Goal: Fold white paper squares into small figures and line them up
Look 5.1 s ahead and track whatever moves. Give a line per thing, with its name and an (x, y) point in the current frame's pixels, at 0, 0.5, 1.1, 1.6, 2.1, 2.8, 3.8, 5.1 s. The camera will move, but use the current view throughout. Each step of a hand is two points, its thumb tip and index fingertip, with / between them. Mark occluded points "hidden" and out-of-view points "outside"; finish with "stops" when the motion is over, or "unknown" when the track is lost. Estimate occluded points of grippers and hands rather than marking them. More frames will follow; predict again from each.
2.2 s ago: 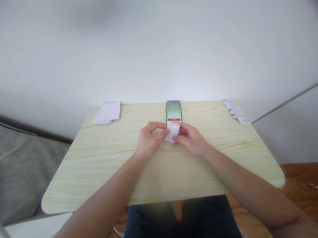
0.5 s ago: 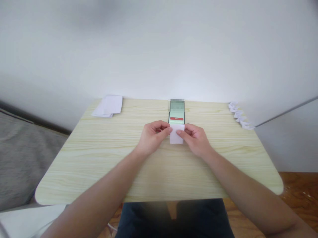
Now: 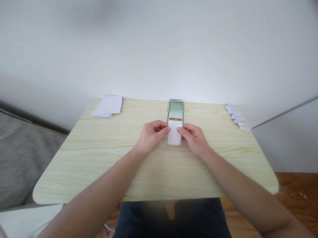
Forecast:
white folded paper: (175, 135) (175, 135) (174, 136) (173, 133) (171, 131) (171, 127) (173, 130) (175, 128)
right hand: (178, 129)/(176, 132) (179, 128)/(177, 131) (178, 128)/(177, 133) (177, 130)/(178, 138) (176, 132)/(176, 139) (177, 130)/(178, 138) (178, 131)/(180, 130) (182, 125)/(177, 128)

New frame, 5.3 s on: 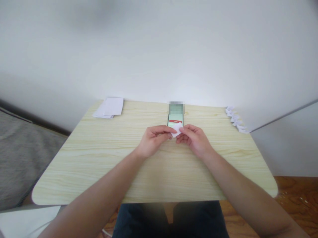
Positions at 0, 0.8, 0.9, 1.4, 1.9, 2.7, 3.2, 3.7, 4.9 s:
white folded paper: (176, 130) (174, 137) (173, 136) (173, 138) (173, 138) (173, 140) (175, 136) (177, 134) (178, 131)
left hand: (172, 135)/(176, 132) (172, 133)/(172, 133) (172, 133)/(172, 133) (172, 134)/(173, 134) (173, 133)/(172, 135) (171, 133)/(169, 138) (173, 133)/(171, 138) stops
right hand: (180, 129)/(179, 133) (177, 135)/(177, 135) (177, 135)/(178, 135) (177, 135)/(178, 136) (177, 135)/(177, 136) (176, 136)/(176, 137) (178, 133)/(179, 134) (180, 130)/(181, 132) (184, 127)/(183, 129)

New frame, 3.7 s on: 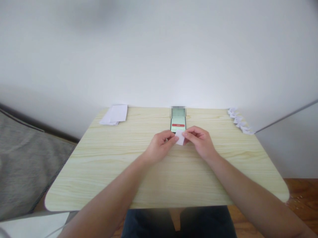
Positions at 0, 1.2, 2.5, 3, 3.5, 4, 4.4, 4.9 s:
white folded paper: (180, 138) (182, 135) (182, 144) (180, 139) (179, 138) (174, 146) (173, 147) (171, 145)
left hand: (178, 137)/(174, 144) (178, 137)/(175, 144) (178, 139)/(177, 141) (176, 136)/(175, 138) (176, 136)/(175, 136) (171, 143)/(174, 139) (165, 149)/(170, 149) (163, 154)/(171, 155)
right hand: (183, 134)/(184, 136) (187, 131)/(186, 133) (182, 139)/(183, 141) (183, 137)/(185, 131) (182, 137)/(183, 136) (181, 149)/(177, 152) (181, 153)/(178, 154) (177, 147)/(177, 147)

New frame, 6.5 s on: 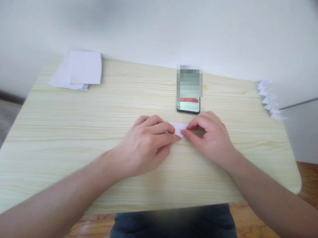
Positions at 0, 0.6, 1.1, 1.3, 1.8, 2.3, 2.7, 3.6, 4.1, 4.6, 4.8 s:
left hand: (169, 143)/(180, 141) (168, 143)/(177, 145) (167, 143)/(178, 145) (167, 144)/(178, 145) (164, 142)/(177, 141) (171, 138)/(173, 139) (173, 135)/(173, 136) (170, 138)/(168, 138) stops
right hand: (184, 131)/(190, 131) (184, 135)/(187, 135) (188, 130)/(187, 129) (190, 128)/(187, 128) (188, 134)/(182, 135) (183, 137)/(180, 138) (182, 137)/(180, 138) (180, 138)/(183, 139) (181, 136)/(182, 138) stops

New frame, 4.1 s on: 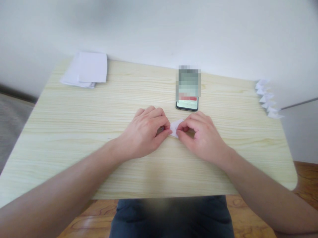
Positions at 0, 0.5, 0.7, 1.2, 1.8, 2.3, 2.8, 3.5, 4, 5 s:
white folded paper: (174, 128) (174, 128) (174, 128) (174, 129) (173, 127) (172, 128) (178, 129) (181, 130) (182, 130) (194, 120)
left hand: (169, 131)/(166, 131) (169, 131)/(166, 132) (169, 130)/(167, 132) (169, 130)/(166, 132) (169, 130)/(165, 129) (166, 131)/(164, 127) (170, 129)/(172, 122) (173, 130)/(175, 125) (176, 129)/(181, 126) (192, 119)/(187, 115)
right hand: (179, 131)/(180, 133) (179, 132)/(181, 133) (179, 132)/(180, 132) (179, 132)/(175, 130) (176, 134)/(177, 132) (178, 134)/(177, 132) (181, 136)/(181, 123) (183, 137)/(186, 128) (183, 137)/(187, 130) (197, 119)/(199, 115)

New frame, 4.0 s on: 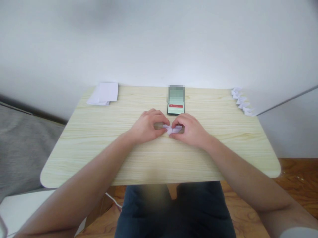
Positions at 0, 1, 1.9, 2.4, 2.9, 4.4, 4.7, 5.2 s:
white folded paper: (170, 130) (175, 119) (173, 119) (178, 118) (176, 117) (174, 111) stops
left hand: (165, 129)/(169, 126) (173, 119)/(170, 117) (172, 119)/(168, 114) (175, 119)/(173, 122) (172, 115)/(171, 118) (171, 117)/(169, 111) (171, 113)/(169, 113) (171, 114)/(167, 114)
right hand: (171, 134)/(173, 129) (176, 118)/(178, 116) (175, 119)/(178, 118) (176, 118)/(177, 118) (178, 116)/(178, 118) (180, 114)/(180, 112) (179, 113)/(179, 112) (180, 114)/(183, 115)

